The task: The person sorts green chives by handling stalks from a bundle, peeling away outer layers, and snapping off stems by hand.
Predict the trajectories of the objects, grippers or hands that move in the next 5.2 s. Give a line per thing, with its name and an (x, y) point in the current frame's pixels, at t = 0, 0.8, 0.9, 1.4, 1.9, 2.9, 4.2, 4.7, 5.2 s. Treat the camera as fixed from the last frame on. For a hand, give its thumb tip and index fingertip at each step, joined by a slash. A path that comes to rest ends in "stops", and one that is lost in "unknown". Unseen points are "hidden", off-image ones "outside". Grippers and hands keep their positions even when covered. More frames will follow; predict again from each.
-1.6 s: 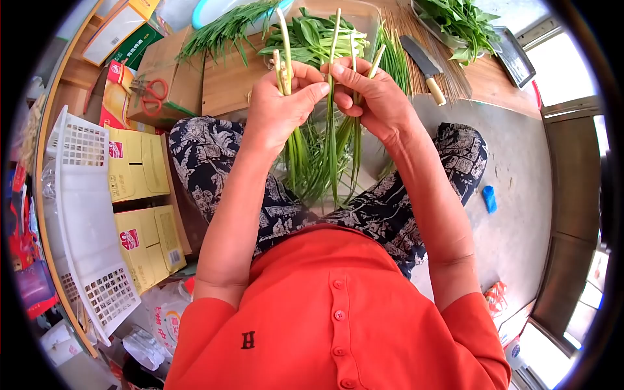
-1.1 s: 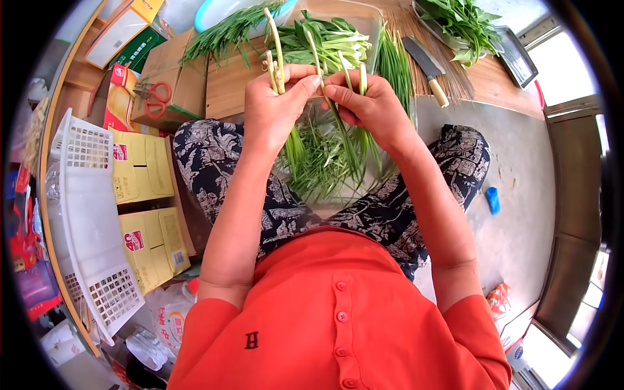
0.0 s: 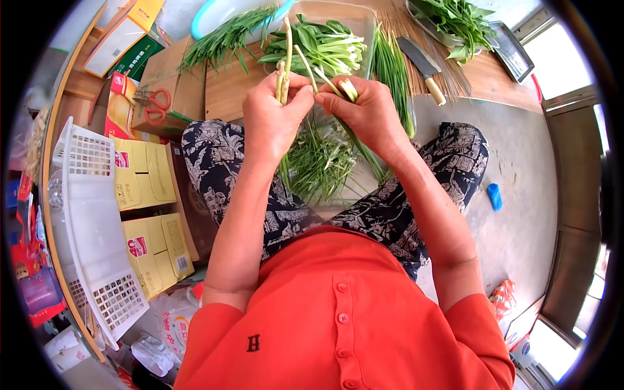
bunch of green chives: (282, 96) (283, 94) (281, 95) (226, 91) (280, 132) (280, 135) (281, 130) (283, 136) (282, 129)
bunch of green chives: (359, 132) (355, 135) (353, 136) (360, 136) (350, 136) (347, 142) (350, 140) (347, 132) (351, 135)
left hand: (308, 90)/(307, 88) (305, 92)/(300, 94) (304, 91)/(299, 94) (250, 77)/(247, 81) (306, 88)/(306, 90) (306, 97)/(307, 96) (305, 95)/(304, 96) (316, 99)/(312, 97) (313, 79)/(302, 64)
right hand: (323, 99)/(325, 100) (319, 102)/(320, 97) (318, 101)/(318, 98) (339, 96)/(328, 108) (323, 104)/(317, 104) (319, 105)/(316, 107) (314, 108)/(315, 108) (333, 83)/(321, 89) (323, 99)/(319, 104)

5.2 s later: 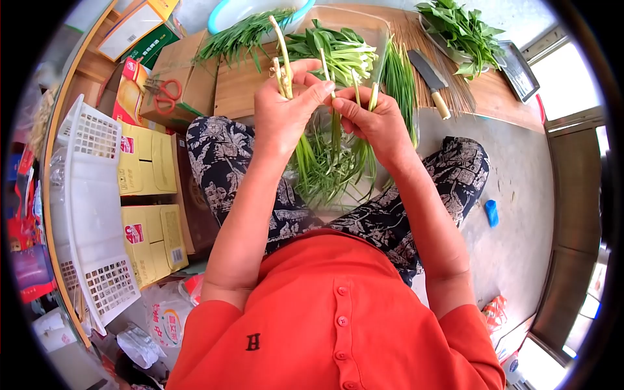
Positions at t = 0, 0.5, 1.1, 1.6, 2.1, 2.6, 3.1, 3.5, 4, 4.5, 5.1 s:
bunch of green chives: (295, 127) (288, 129) (299, 136) (286, 91) (264, 124) (279, 127) (301, 147) (280, 147) (297, 137) (301, 91) (261, 127)
bunch of green chives: (361, 138) (358, 142) (358, 143) (362, 145) (365, 148) (361, 149) (364, 128) (397, 108) (381, 108) (376, 118) (384, 139)
left hand: (330, 81)/(320, 66) (305, 73)/(307, 88) (325, 88)/(326, 90) (310, 78)/(307, 80) (291, 81)/(290, 83) (304, 80)/(307, 83) (333, 108)/(335, 115) (285, 95)/(301, 101) (337, 95)/(337, 92) (332, 82)/(330, 86) (271, 62)/(270, 74)
right hand: (337, 102)/(333, 106) (341, 97)/(332, 101) (337, 107)/(338, 107) (340, 102)/(335, 110) (344, 109)/(343, 115) (339, 110)/(332, 120) (345, 83)/(337, 84) (380, 51)/(369, 60) (360, 52)/(347, 61) (347, 64)/(335, 78) (357, 96)/(355, 99)

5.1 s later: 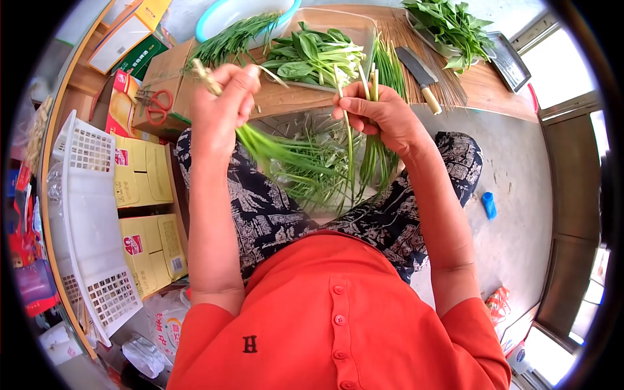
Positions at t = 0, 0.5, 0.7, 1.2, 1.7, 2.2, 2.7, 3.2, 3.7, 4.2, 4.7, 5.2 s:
bunch of green chives: (249, 135) (285, 142) (282, 142) (284, 143) (276, 143) (272, 138) (271, 94) (251, 91) (276, 146) (252, 142) (269, 146) (269, 142)
bunch of green chives: (371, 139) (355, 140) (356, 141) (351, 142) (352, 147) (349, 145) (348, 144) (349, 139) (350, 139) (348, 144) (355, 140) (366, 140)
left hand: (255, 70)/(254, 82) (313, 87)/(312, 88) (308, 89)/(309, 90) (314, 89)/(312, 90) (294, 80)/(296, 84) (284, 73)/(289, 80) (290, 84)/(285, 88) (266, 75)/(259, 75) (300, 79)/(301, 74) (258, 77)/(259, 89) (291, 88)/(291, 90) (293, 78)/(296, 73)
right hand: (343, 98)/(340, 101) (320, 105)/(320, 108) (318, 106)/(318, 111) (318, 101)/(316, 108) (314, 109)/(311, 118) (319, 104)/(311, 115) (315, 106)/(309, 113) (313, 108)/(310, 116) (321, 95)/(314, 105) (331, 89)/(320, 102) (335, 89)/(326, 93) (343, 94)/(331, 89)

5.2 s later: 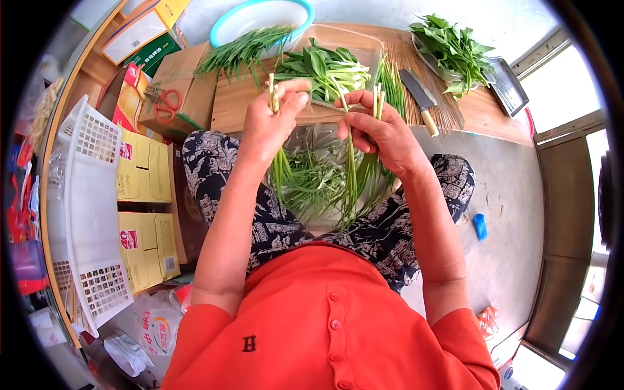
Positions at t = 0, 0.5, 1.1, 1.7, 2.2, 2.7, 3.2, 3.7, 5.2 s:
bunch of green chives: (279, 151) (302, 162) (284, 155) (298, 146) (294, 142) (290, 148) (310, 109) (294, 95) (291, 157)
bunch of green chives: (369, 156) (364, 139) (391, 125) (384, 119) (365, 145) (366, 141) (359, 148) (368, 158) (360, 157)
left hand: (306, 94)/(309, 89) (337, 119)/(338, 122) (296, 113)/(308, 119) (332, 102)/(334, 102) (317, 94)/(318, 95) (321, 97)/(313, 100) (330, 103)/(329, 103) (303, 82)/(297, 81) (322, 108)/(321, 108)
right hand: (351, 113)/(341, 108) (342, 96)/(333, 103) (378, 69)/(376, 79) (361, 66)/(361, 78) (330, 113)/(334, 114) (348, 102)/(347, 103) (339, 112)/(341, 112) (344, 120)/(344, 126) (328, 125)/(340, 125)

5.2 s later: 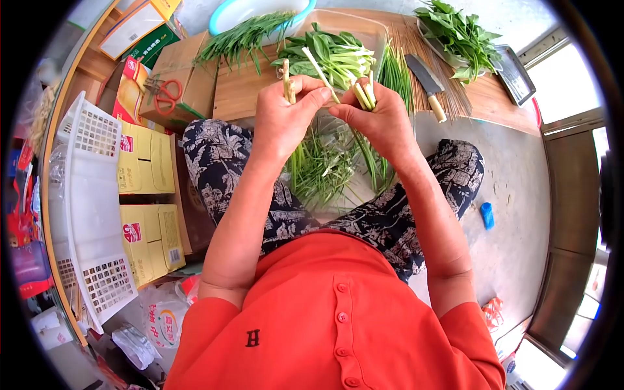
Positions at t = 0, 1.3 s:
bunch of green chives: (368, 141) (367, 154)
right hand: (333, 108)/(346, 108) (336, 124)/(335, 128)

